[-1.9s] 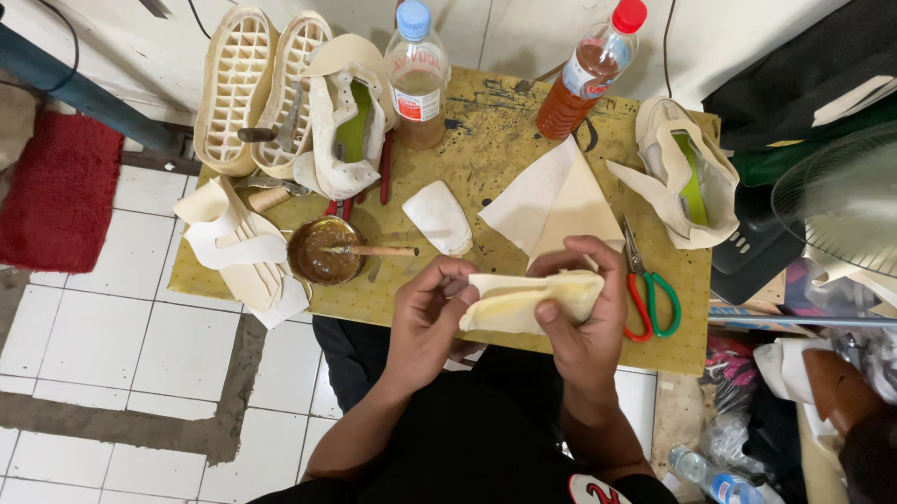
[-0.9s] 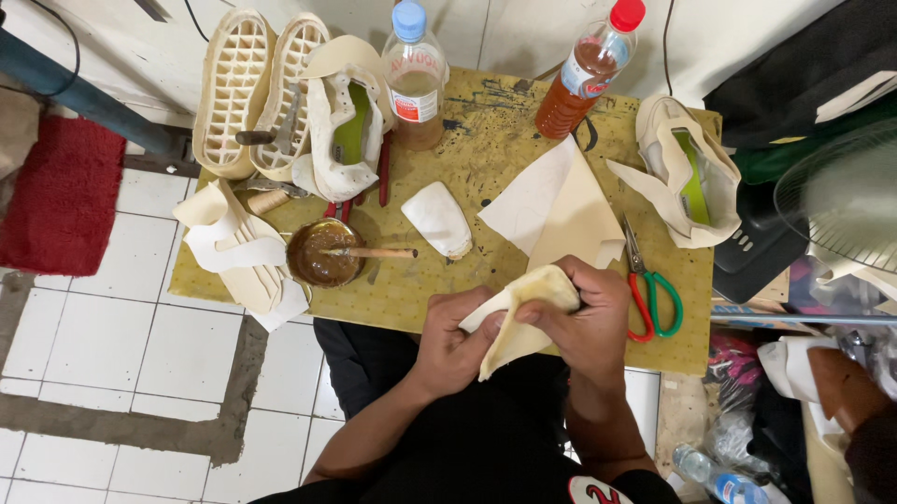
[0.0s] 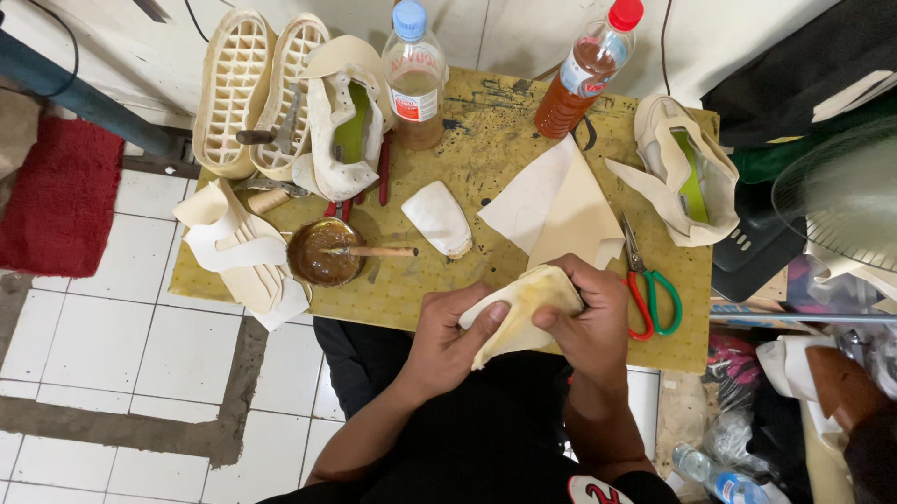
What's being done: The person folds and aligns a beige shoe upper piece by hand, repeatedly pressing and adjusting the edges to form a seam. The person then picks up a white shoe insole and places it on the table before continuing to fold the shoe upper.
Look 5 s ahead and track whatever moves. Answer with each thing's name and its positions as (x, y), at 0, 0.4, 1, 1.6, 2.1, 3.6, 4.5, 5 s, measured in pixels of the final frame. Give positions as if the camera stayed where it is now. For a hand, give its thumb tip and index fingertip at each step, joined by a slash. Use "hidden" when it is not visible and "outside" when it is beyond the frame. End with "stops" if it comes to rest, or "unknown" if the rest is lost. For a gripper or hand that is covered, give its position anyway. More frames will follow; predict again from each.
beige shoe upper piece: (521, 309) (527, 304) (549, 309) (533, 317) (527, 336) (542, 330) (540, 345) (533, 350)
left hand: (504, 299)/(499, 331) (476, 304)/(504, 287) (504, 321)/(499, 315) (495, 321)/(487, 325) (487, 320)/(481, 331) (527, 327)/(520, 320) (527, 347)/(517, 340) (522, 338)/(515, 331)
right hand: (532, 316)/(535, 295) (554, 281)/(550, 283) (578, 274)/(582, 277) (544, 315)/(549, 285) (541, 327)/(542, 318) (556, 304)/(552, 303) (599, 317)/(581, 315) (577, 315)/(565, 319)

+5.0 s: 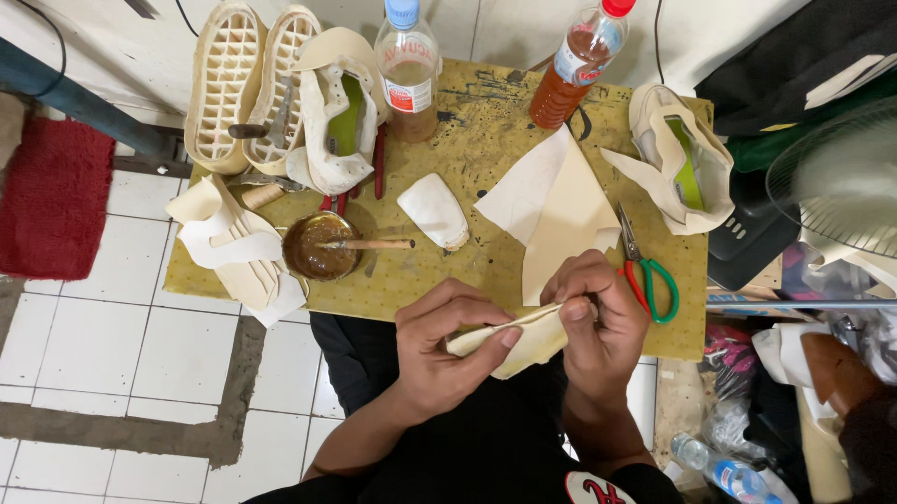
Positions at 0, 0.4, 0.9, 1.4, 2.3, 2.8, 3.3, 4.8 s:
beige shoe upper piece: (528, 337) (520, 338) (522, 341) (520, 340) (514, 328) (513, 325) (521, 303) (499, 311)
left hand: (517, 326)/(511, 319) (512, 322)/(504, 318) (514, 330)/(499, 315) (514, 329)/(499, 316) (501, 304)/(494, 304) (491, 297)/(493, 300) (478, 296)/(471, 273) (490, 302)/(485, 297)
right hand: (572, 300)/(560, 306) (553, 296)/(547, 300) (546, 304)/(552, 316) (548, 305)/(554, 317) (546, 286)/(549, 302) (546, 278)/(549, 297) (568, 260)/(568, 273) (511, 300)/(512, 300)

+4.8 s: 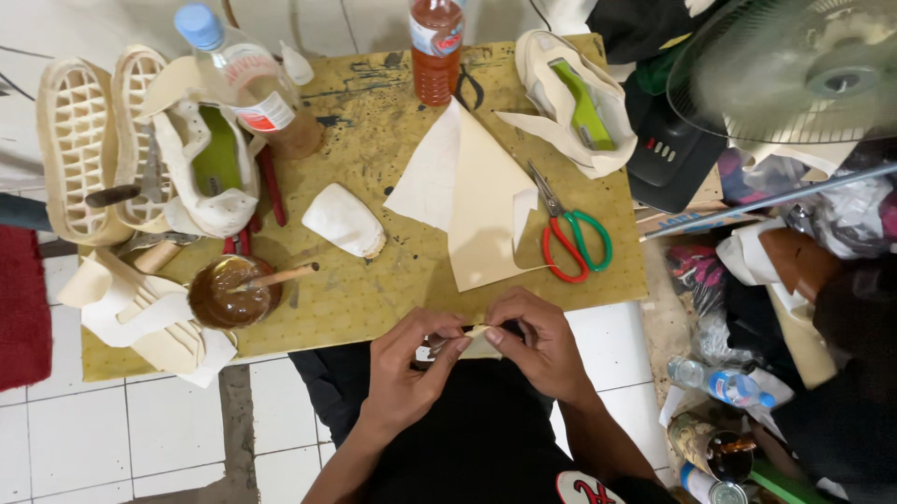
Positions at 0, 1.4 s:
beige shoe upper piece: (476, 343) (504, 318)
left hand: (466, 336)/(460, 332) (467, 319)/(448, 280)
right hand: (487, 329)/(488, 329) (513, 322)/(517, 293)

